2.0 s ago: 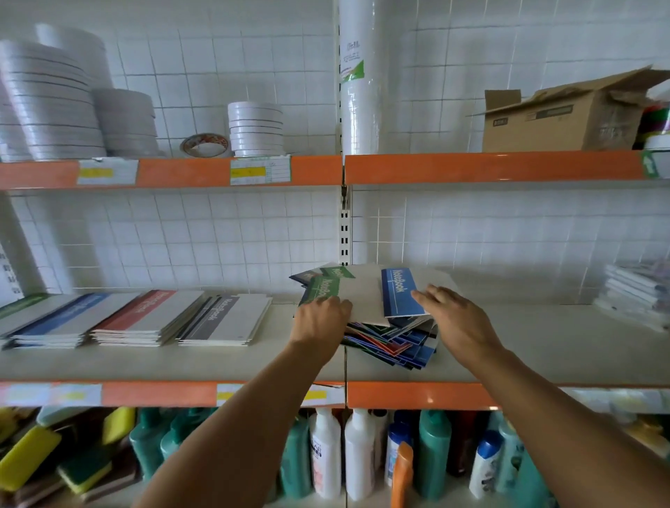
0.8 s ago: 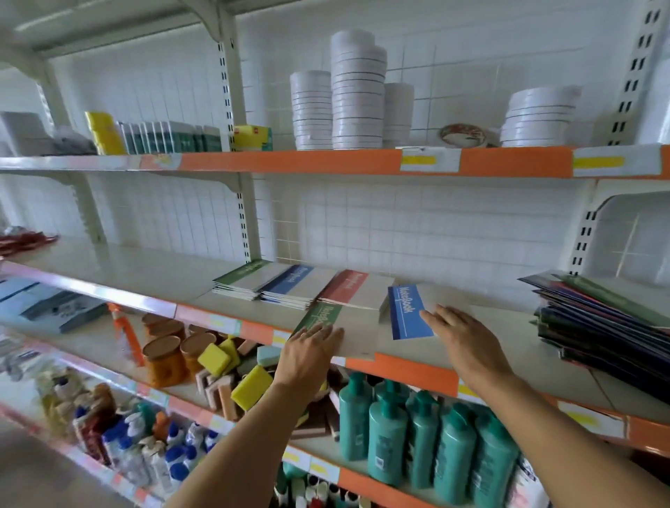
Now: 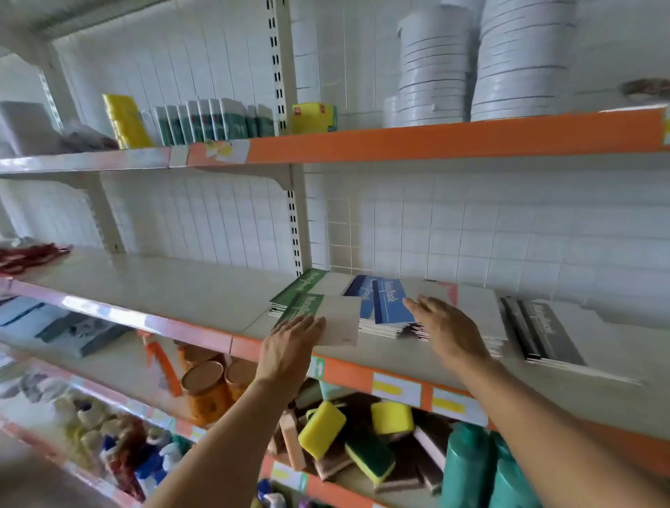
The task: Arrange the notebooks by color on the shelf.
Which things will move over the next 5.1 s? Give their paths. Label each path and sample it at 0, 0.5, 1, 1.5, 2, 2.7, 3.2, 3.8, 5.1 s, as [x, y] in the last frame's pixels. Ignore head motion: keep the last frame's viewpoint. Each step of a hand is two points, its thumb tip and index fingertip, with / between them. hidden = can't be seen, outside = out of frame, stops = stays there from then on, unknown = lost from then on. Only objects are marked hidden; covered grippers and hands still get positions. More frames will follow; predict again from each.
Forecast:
green and white notebook: [319, 317] [303, 296] [313, 290] stops
blue and white notebook: [406, 301] [379, 299] stops
left hand: [310, 344]/[327, 338] [286, 320]/[302, 321] [315, 326]/[310, 315] [313, 304]/[312, 306] [357, 317]/[363, 304] [639, 432]/[607, 407] outside outside outside
right hand: [443, 339]/[416, 323] [382, 310]/[363, 289] [355, 313]/[365, 296] [354, 312]/[368, 294] [397, 333]/[414, 311] outside outside outside outside

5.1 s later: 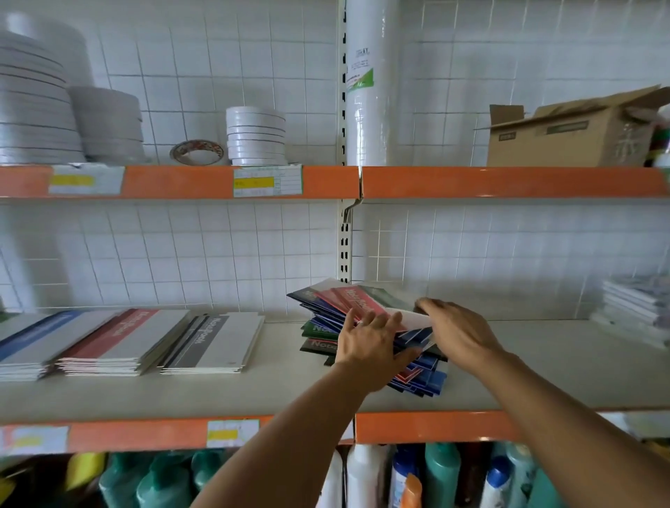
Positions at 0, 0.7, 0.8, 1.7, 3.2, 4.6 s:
red and white notebook: [372, 305] [335, 312] [320, 317] [89, 366] [121, 337] [121, 337]
green and white notebook: [403, 299] [394, 305] [386, 307] [221, 329] [165, 324] outside
left hand: [419, 344]/[397, 308] [332, 328]/[346, 313] [314, 366]/[326, 335] [44, 406]/[78, 403] [77, 352]/[88, 333] outside
right hand: [437, 319]/[417, 302] [441, 323]/[398, 287] [433, 325]/[389, 290] [259, 390]/[217, 353] [167, 357]/[152, 327] outside

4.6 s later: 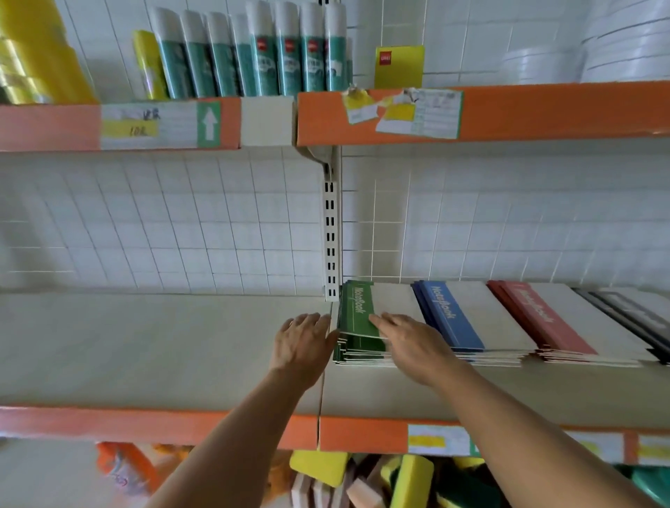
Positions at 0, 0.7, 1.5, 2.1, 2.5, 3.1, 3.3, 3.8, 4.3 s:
left hand: [337, 325]/[329, 316] [362, 322]/[359, 320] outside outside outside outside outside outside outside
right hand: [385, 334]/[371, 306] [428, 339]/[434, 312] outside outside outside outside outside outside outside

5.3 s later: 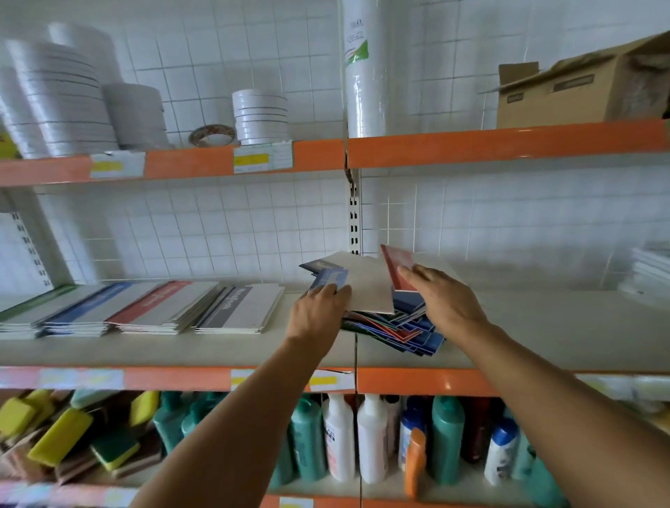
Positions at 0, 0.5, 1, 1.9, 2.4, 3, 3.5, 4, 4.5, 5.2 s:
red and white notebook: [419, 270] [312, 270] [211, 300] [165, 295] [165, 301] stops
blue and white notebook: [351, 285] [229, 310] [119, 329] [91, 305] [107, 302] stops
left hand: [334, 297]/[349, 280] [198, 339]/[221, 333] [66, 350]/[99, 316] [38, 318]/[72, 306] [84, 330]/[93, 333] [94, 318]/[109, 303] [115, 317]/[130, 305] [185, 336]/[204, 328] [307, 317]/[315, 296] [366, 291]/[360, 271]
right hand: [439, 290]/[402, 255] [331, 306]/[294, 272] [208, 315]/[181, 292] [147, 306]/[131, 286] [124, 323]/[138, 303] [131, 322]/[145, 299] [154, 326]/[177, 309] [256, 359]/[284, 349] [392, 333]/[401, 307] [448, 302]/[412, 270]

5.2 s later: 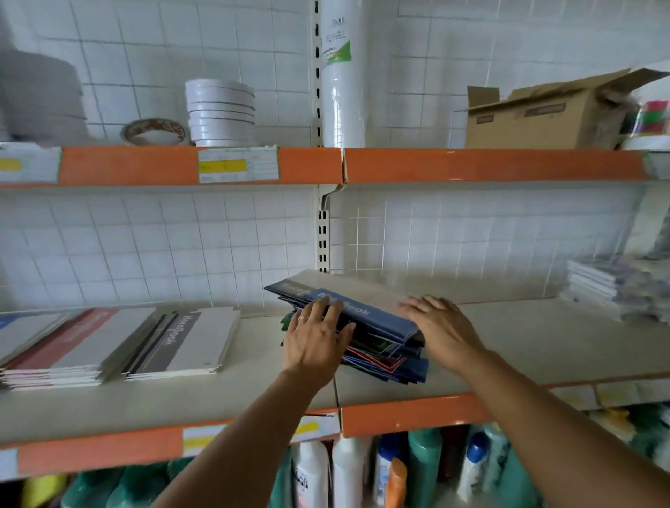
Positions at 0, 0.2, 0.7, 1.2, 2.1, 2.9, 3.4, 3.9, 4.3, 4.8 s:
blue and white notebook: [372, 304] [363, 302] [384, 287] [383, 292] [311, 291] [228, 303] [207, 314] [71, 330] [7, 343] outside
gray and white notebook: [295, 286] [295, 286] [295, 286] [343, 304] [209, 341] [180, 343] [189, 344] stops
left hand: [352, 319]/[340, 295] [361, 323]/[345, 299] [380, 319]/[360, 296] [342, 332]/[347, 310] [192, 372]/[211, 367] [162, 364]/[177, 341] [116, 367]/[120, 352] outside outside outside
right hand: [436, 325]/[395, 291] [414, 324]/[395, 307] [423, 301]/[397, 266] [415, 306]/[384, 270] [341, 309]/[295, 278] [220, 316]/[182, 287] [200, 330]/[162, 300] [33, 349]/outside outside outside

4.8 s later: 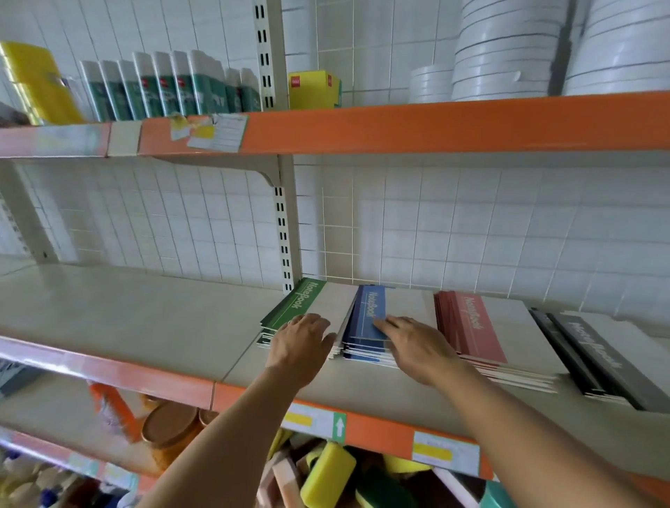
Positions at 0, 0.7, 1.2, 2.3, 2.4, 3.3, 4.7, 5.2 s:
left hand: [334, 327]/[332, 317] [371, 336]/[371, 329] [541, 411]/[536, 389] outside outside outside outside outside
right hand: [390, 336]/[373, 312] [418, 355]/[435, 336] [651, 473]/[657, 438] outside outside outside outside outside

